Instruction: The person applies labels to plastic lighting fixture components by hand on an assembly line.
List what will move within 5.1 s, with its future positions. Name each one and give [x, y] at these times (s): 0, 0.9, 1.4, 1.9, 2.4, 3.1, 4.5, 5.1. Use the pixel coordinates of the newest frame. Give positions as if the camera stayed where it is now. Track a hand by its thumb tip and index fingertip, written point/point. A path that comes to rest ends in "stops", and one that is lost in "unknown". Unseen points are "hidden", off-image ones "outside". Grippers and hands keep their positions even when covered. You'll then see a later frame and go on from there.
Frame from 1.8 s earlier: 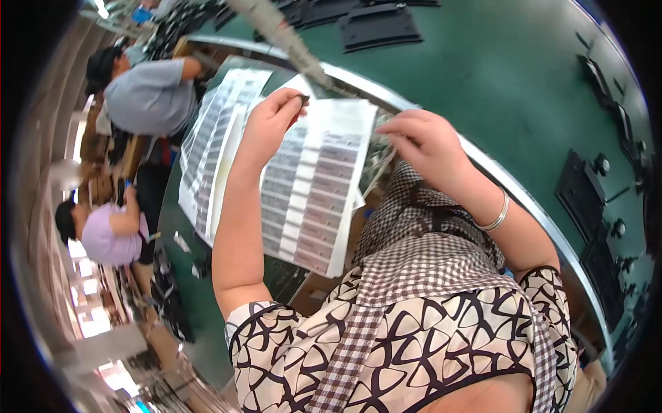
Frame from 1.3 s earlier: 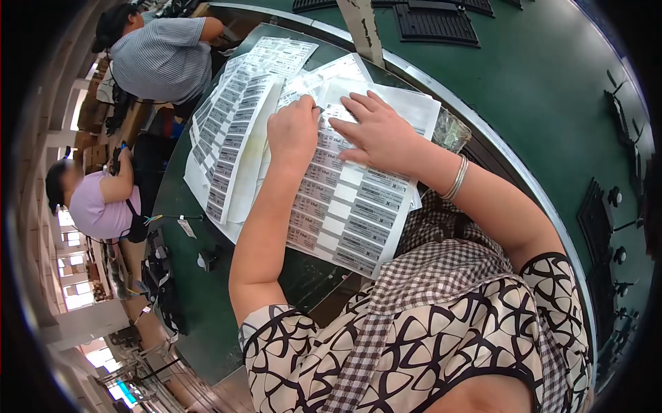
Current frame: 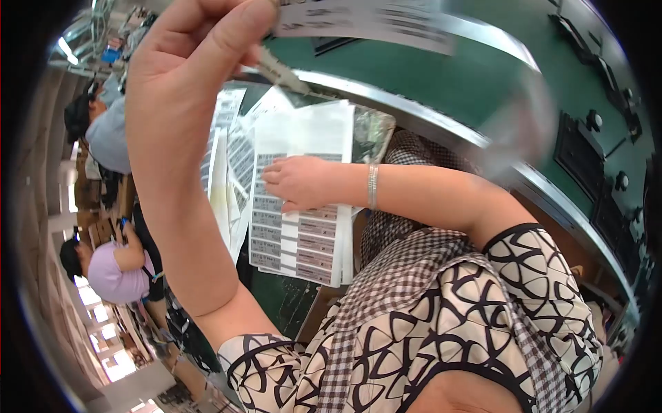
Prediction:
black floodlight with sensor: [579, 155] [579, 155] [579, 155] [579, 155] [579, 155] [478, 90] [468, 79] [466, 84]
silver printed label: [383, 23] [461, 156] [453, 149] [453, 151] [461, 125] [444, 79] [462, 5] [471, 23]
left hand: [257, 23]/[255, 25] [446, 150]/[440, 142] [435, 132]/[426, 125] [435, 130]/[430, 123] [436, 114]/[433, 111] [415, 68]/[410, 67] [440, 2]/[435, 4] [450, 19]/[446, 22]
right hand: [285, 207]/[274, 185] [476, 114]/[431, 116] [472, 122]/[428, 126] [473, 123]/[427, 128] [523, 130]/[502, 119] [472, 107]/[479, 89] [490, 18]/[477, 22] [487, 36]/[486, 22]

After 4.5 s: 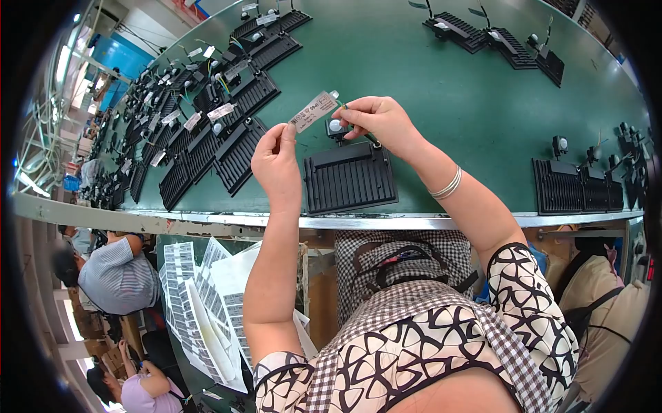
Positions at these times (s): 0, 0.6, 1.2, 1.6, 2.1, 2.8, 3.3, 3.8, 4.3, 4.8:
silver printed label: [313, 110] [332, 119] [346, 138] [343, 137] [347, 137] [349, 140] [346, 140] [341, 143] [351, 127] [357, 134]
left hand: [290, 125]/[291, 125] [310, 130]/[310, 132] [327, 144]/[324, 146] [323, 146]/[321, 149] [327, 147]/[324, 149] [330, 149]/[326, 150] [328, 150]/[324, 152] [325, 151]/[323, 154] [301, 154]/[298, 158] [346, 136]/[345, 136]
right hand: [342, 110]/[335, 115] [349, 125]/[348, 103] [360, 138]/[360, 125] [357, 134]/[356, 132] [361, 115]/[356, 115] [360, 132]/[368, 127] [352, 138]/[354, 119] [350, 140]/[350, 136] [361, 124]/[362, 124] [371, 127]/[368, 122]

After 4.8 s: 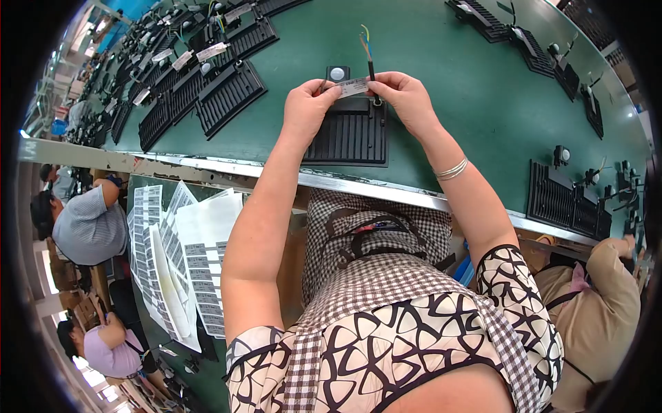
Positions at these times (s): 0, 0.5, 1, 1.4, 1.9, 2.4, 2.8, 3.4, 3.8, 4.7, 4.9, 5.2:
black floodlight with sensor: [231, 98] [231, 98] [212, 104] [193, 95] [164, 87] [164, 94] stops
black floodlight with sensor: [349, 132] [329, 120] [264, 49] [230, 42] [200, 38] [219, 38] [219, 38] [219, 38] hidden hidden hidden hidden
black floodlight with sensor: [551, 192] [551, 192] [551, 192] [551, 192] [551, 192] [551, 192] [551, 192] [521, 183] [388, 138] [362, 128] stops
black floodlight with sensor: [584, 213] [584, 213] [584, 213] [584, 213] [584, 213] [584, 213] [584, 213] [569, 200] [497, 161] [468, 156] [466, 154] [457, 143]
black floodlight with sensor: [603, 223] [603, 223] [603, 223] [603, 223] [603, 223] [603, 223] [607, 227] [596, 212] [549, 175] [530, 164] stops
silver printed label: [211, 52] [211, 52] [208, 59] [184, 58] [161, 56] hidden hidden hidden hidden hidden hidden hidden
silver printed label: [353, 88] [347, 87] [279, 19] [239, 21] [201, 21] hidden hidden hidden hidden hidden hidden hidden
left hand: [340, 87]/[339, 89] [347, 160]/[343, 118] [247, 97]/[213, 88] [215, 78]/[190, 77] [185, 75]/[171, 75] [324, 67]/[324, 68] [523, 205]/[535, 199] [508, 210]/[521, 187] [364, 172]/[367, 152] [318, 180]/[328, 162] [309, 223]/[316, 197] [241, 235]/[242, 234]
right hand: [369, 83]/[366, 78] [361, 132]/[374, 90] [283, 87]/[293, 44] [239, 71]/[246, 36] [219, 55]/[218, 37] [379, 101]/[371, 99] [602, 206]/[606, 209] [587, 192]/[594, 206] [514, 165]/[540, 165] [458, 191]/[477, 174] [463, 189]/[475, 173] [402, 212]/[392, 209]

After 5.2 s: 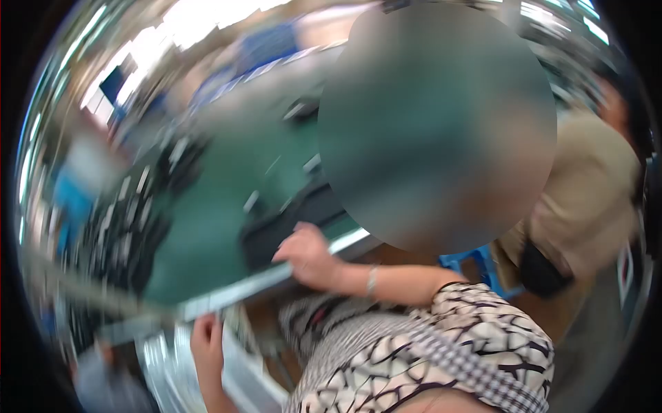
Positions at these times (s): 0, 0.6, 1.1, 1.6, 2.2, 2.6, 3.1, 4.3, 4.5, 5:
silver printed label: hidden [202, 375] [202, 375] [200, 376] [199, 375] [227, 349] [265, 314] [268, 310] [268, 310] [239, 274]
small red-handled blade: hidden [208, 396] [204, 392] [197, 384] [202, 380] [207, 376] [250, 324] [247, 318] [248, 316] hidden
left hand: [216, 323]/[217, 325] [211, 395]/[209, 397] [206, 393]/[204, 392] [199, 385]/[197, 388] [209, 379]/[205, 384] [218, 371]/[212, 372] [252, 326]/[243, 325] [253, 314]/[247, 317] [253, 315]/[247, 315] [231, 290]/[233, 294]
right hand: [293, 260]/[282, 260] [232, 383]/[210, 371] [216, 378]/[207, 372] [225, 390]/[205, 381] [193, 375]/[200, 368] [175, 321]/[183, 326] [252, 276]/[246, 305] [261, 282]/[252, 308] [261, 283]/[252, 308] [272, 212]/[272, 204]

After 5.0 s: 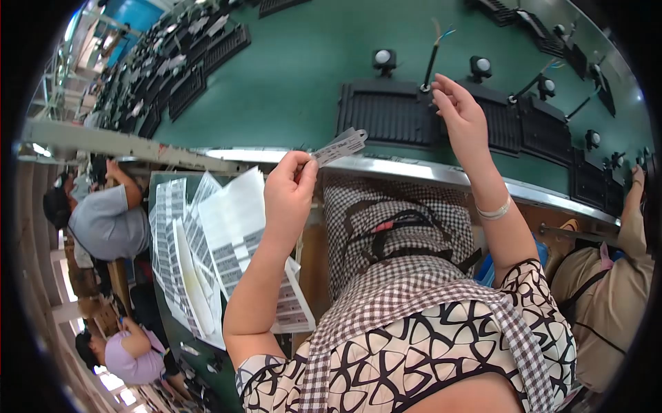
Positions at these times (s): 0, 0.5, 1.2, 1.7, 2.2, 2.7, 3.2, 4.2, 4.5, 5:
black floodlight with sensor: [388, 114] [386, 114] [387, 115] [387, 114] [390, 119] [386, 122] [384, 120] [283, 79] [223, 85] [223, 85]
black floodlight with sensor: [490, 121] [490, 121] [490, 121] [490, 121] [490, 121] [490, 121] [490, 121] [424, 105] [420, 106] [418, 110]
silver printed label: [339, 148] [373, 99] [375, 63] [393, 36] [407, 64] [402, 74] [395, 73] hidden hidden hidden
small red-handled blade: hidden hidden hidden hidden hidden hidden hidden hidden [244, 157] [204, 258]
left hand: [314, 163]/[313, 167] [343, 113]/[340, 119] [339, 80]/[342, 85] [366, 49]/[367, 55] [384, 68]/[380, 74] [376, 75]/[369, 78] [372, 75]/[366, 78] [304, 105]/[283, 84] [239, 145]/[246, 147] [205, 259]/[203, 259]
right hand: [432, 92]/[431, 80] [429, 35]/[419, 37] [418, 44]/[409, 51] [418, 44]/[410, 50] [421, 68]/[412, 57] [418, 84]/[414, 67] [414, 75]/[413, 76] [398, 98]/[394, 80] [385, 111]/[380, 102] [236, 266]/[210, 255]

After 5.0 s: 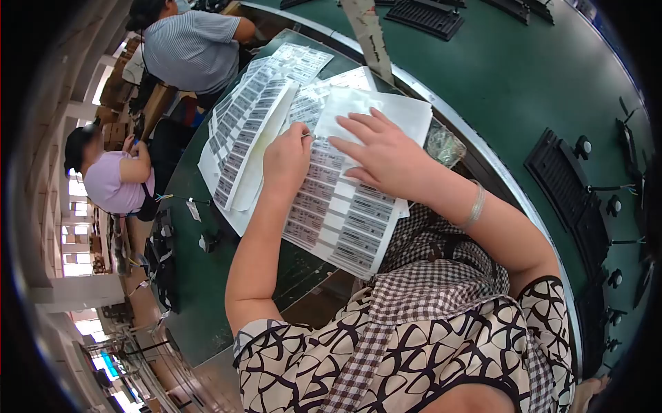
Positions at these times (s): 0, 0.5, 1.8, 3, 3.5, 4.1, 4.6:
silver printed label: [329, 148] [319, 142] [489, 186] [483, 217] [483, 217] [489, 193] [503, 157]
small red-handled blade: [307, 135] [308, 139] [468, 202] [450, 189] [450, 188] hidden hidden
left hand: [309, 137]/[305, 136] [305, 140]/[300, 139] [466, 203]/[463, 195] [458, 197]/[453, 185] [459, 197]/[453, 185] [455, 178]/[452, 174] [462, 143]/[459, 142]
right hand: [357, 169]/[340, 139] [338, 177]/[327, 146] [513, 164]/[471, 159] [498, 179]/[455, 172] [500, 178]/[455, 174] [522, 181]/[488, 173] [536, 149]/[554, 131]

